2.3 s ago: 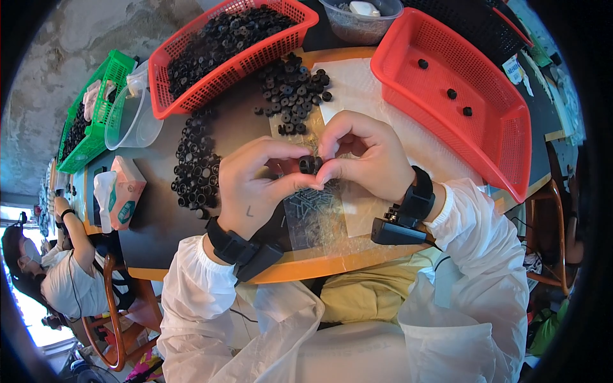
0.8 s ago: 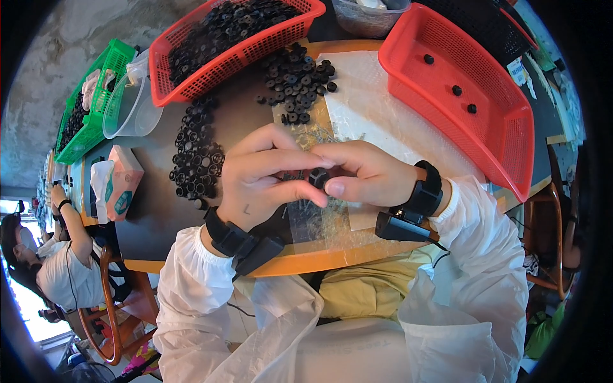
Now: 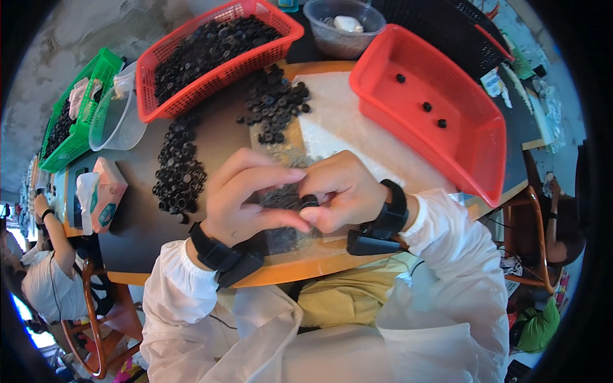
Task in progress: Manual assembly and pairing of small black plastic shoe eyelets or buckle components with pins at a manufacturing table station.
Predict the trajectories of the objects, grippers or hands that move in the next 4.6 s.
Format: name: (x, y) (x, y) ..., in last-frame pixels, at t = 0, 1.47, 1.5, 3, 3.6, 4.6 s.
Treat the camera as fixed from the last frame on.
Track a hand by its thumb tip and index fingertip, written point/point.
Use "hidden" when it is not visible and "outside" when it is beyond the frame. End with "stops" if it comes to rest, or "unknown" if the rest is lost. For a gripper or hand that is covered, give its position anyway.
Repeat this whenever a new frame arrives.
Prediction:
black plastic cap assembly: (309, 201) (426, 96) (431, 97) hidden hidden hidden
left hand: (305, 226)/(297, 170) (325, 328)/(326, 320) (327, 331)/(328, 325) (288, 372)/(293, 363) (296, 363)/(300, 357) (270, 191)/(261, 176)
right hand: (304, 223)/(317, 208) (415, 111)/(427, 109) (424, 105)/(435, 103) (388, 361)/(381, 360) (386, 346)/(379, 347) (288, 146)/(287, 130)

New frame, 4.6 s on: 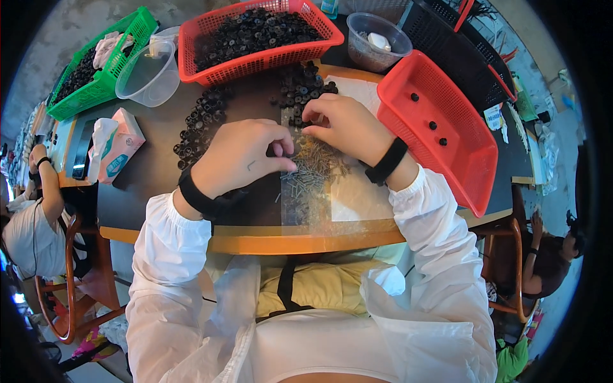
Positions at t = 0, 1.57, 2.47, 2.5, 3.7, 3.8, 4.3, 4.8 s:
black plastic disc insert: hidden (311, 137) (309, 140) (309, 141) (333, 103) (330, 106) (325, 111) (328, 111)
thin metal pin: hidden hidden (303, 142) (304, 142) (345, 99) (341, 101) (337, 106) (339, 106)
left hand: (289, 169)/(283, 154) (295, 148)/(299, 135) (292, 146)/(297, 138) (292, 147)/(297, 139) outside outside outside outside
right hand: (310, 134)/(311, 119) (311, 150)/(310, 99) (309, 153)/(305, 115) (309, 154)/(305, 116) (338, 110)/(335, 87) (334, 111)/(331, 91) (331, 113)/(326, 96) (334, 111)/(328, 98)

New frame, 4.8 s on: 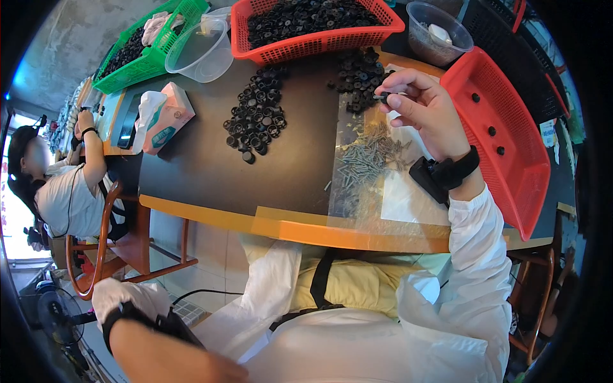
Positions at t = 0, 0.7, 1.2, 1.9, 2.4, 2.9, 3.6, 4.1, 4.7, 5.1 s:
black plastic disc insert: (385, 98) (377, 96) (372, 106) (371, 112) (368, 115) (370, 114) (379, 112) stops
thin metal pin: (397, 94) (390, 94) (385, 101) (384, 107) (380, 109) (382, 107) (391, 108) (388, 109) (388, 109) hidden
right hand: (392, 98)/(386, 84) (384, 98)/(376, 85) (377, 108)/(371, 96) (375, 116)/(370, 105) (374, 119)/(369, 108) (375, 117)/(370, 105) (383, 118)/(380, 105) (383, 119)/(378, 107) (380, 116)/(376, 106) (384, 108)/(373, 109)

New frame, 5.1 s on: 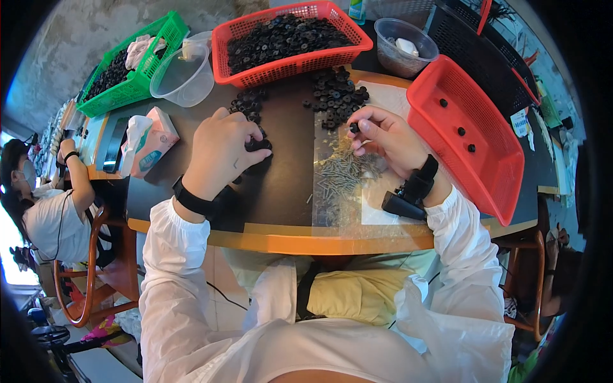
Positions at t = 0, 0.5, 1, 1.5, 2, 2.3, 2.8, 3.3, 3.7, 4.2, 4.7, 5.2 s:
black plastic disc insert: (354, 127) (345, 137) (354, 128) (352, 135) (352, 136) (353, 135) (351, 137) (351, 141) (351, 142) (350, 139) (353, 139) (349, 143)
round black plastic cap: (252, 146) (331, 149) (339, 126) (340, 135) (340, 135) (340, 134) (340, 136) stops
left hand: (260, 151)/(254, 140) (325, 165)/(320, 148) (338, 139)/(337, 118) (343, 149)/(338, 121) (344, 152)/(337, 123) (345, 151)/(338, 122) (345, 151)/(336, 124) (345, 157)/(336, 129) stops
right hand: (359, 123)/(350, 125) (350, 141)/(343, 130) (358, 132)/(352, 122) (353, 145)/(352, 128) (353, 146)/(352, 128) (354, 147)/(353, 128) (352, 147)/(351, 129) (349, 152)/(352, 135) (352, 153)/(352, 134) (354, 148)/(350, 129) (353, 150)/(357, 123) (355, 150)/(354, 138)

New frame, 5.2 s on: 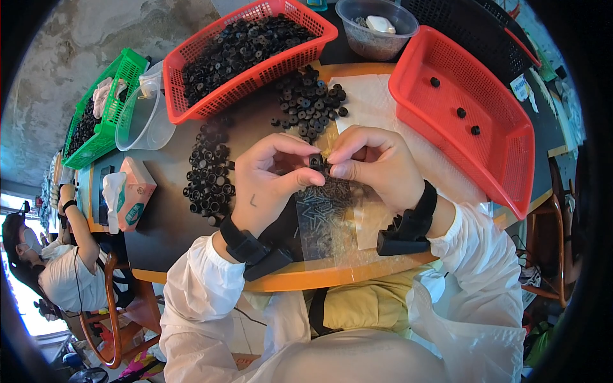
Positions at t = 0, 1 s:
left hand: (324, 180)/(309, 151) (321, 182)/(318, 160)

